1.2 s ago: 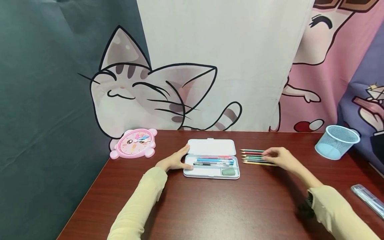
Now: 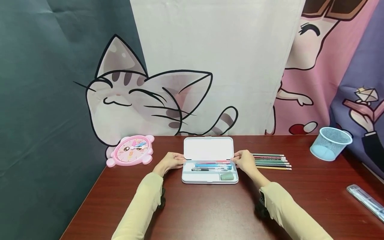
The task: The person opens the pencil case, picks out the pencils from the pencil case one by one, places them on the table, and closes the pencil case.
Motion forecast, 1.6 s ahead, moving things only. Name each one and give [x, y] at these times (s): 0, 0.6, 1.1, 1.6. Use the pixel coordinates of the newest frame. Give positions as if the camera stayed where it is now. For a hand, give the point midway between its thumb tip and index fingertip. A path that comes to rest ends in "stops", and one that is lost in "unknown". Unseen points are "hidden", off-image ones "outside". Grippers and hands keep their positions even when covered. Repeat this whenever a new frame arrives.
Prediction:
white pencil case: [209, 162] [209, 165] [209, 167] [210, 170]
right hand: [233, 159] [235, 151] [236, 154] [235, 166]

